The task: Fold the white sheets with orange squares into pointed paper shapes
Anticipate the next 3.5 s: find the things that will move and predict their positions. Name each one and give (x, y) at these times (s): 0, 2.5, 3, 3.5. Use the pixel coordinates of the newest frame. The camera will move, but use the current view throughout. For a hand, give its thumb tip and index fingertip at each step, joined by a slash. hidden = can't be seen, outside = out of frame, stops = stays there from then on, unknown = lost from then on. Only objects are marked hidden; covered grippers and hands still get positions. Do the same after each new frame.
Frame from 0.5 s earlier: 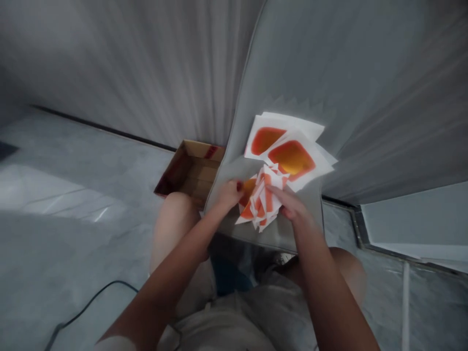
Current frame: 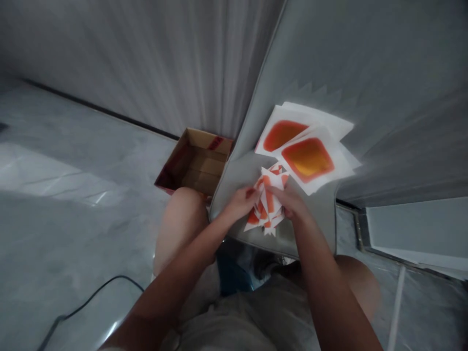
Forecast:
bunch of folded pointed paper shapes: (268, 202) hidden (191, 194) (191, 194)
single folded pointed paper shape: hidden hidden (270, 188) (255, 187)

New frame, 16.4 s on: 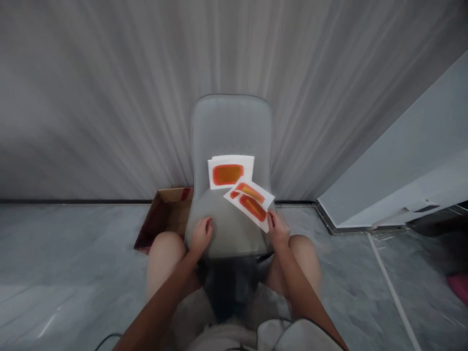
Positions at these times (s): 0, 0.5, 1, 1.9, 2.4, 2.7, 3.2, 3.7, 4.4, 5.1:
white sheet with orange square: (252, 207) (255, 210) (250, 209) (238, 207) (228, 209) (228, 208) (234, 190) (236, 175) stops
thin stack of white sheets with orange squares: (249, 195) (245, 194) (237, 194) (229, 191) (227, 191) (229, 190) (231, 184) (225, 172) stops
left hand: (209, 224)/(212, 219) (210, 226)/(213, 220) (209, 228)/(211, 222) (207, 230)/(209, 225) (205, 227)/(206, 224) (207, 227)/(205, 223) (208, 227)/(207, 223) (210, 227)/(210, 222) (209, 228)/(211, 223) (226, 210)/(227, 208)
right hand: (269, 213)/(266, 210) (277, 207)/(277, 206) (266, 200)/(269, 199) (255, 194)/(258, 188) (252, 196)/(250, 195) (253, 196)/(248, 195) (252, 180)/(246, 179) (254, 171)/(251, 170) (256, 170)/(251, 165) (252, 171)/(248, 169)

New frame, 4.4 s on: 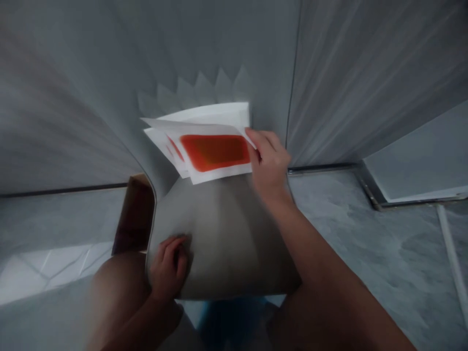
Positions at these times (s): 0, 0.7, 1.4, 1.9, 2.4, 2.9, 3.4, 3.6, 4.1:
white sheet with orange square: (216, 152) (207, 159) (254, 146) (261, 189) (270, 239) (253, 249) (235, 236) (234, 236) (224, 246)
thin stack of white sheets with orange squares: (183, 151) (186, 158) (215, 163) (223, 163) (218, 164) (213, 165) (218, 180) stops
left hand: (180, 249)/(184, 239) (204, 218)/(208, 211) unknown
right hand: (252, 142)/(241, 129) (241, 148)/(232, 142) (276, 122)/(275, 106) unknown

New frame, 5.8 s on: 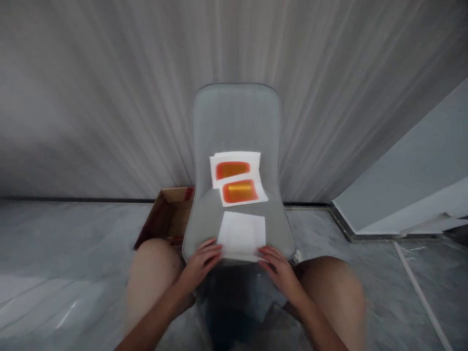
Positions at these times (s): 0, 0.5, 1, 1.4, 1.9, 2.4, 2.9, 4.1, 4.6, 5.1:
white sheet with orange square: (242, 237) (247, 234) (250, 232) (247, 230) (246, 230) (245, 228) (244, 228) (246, 229) stops
left hand: (218, 256)/(223, 255) (227, 237)/(222, 223) (236, 246)/(240, 231) (236, 245)/(240, 232) (235, 244)/(239, 231) (234, 243)/(237, 228) (234, 244)/(238, 228) (236, 246)/(239, 230) stops
right hand: (261, 259)/(257, 258) (264, 228)/(263, 237) (267, 225)/(270, 221) (255, 236)/(255, 227) (255, 237)/(255, 227) (261, 237)/(260, 226) (259, 236)/(259, 223) (256, 240)/(256, 228) stops

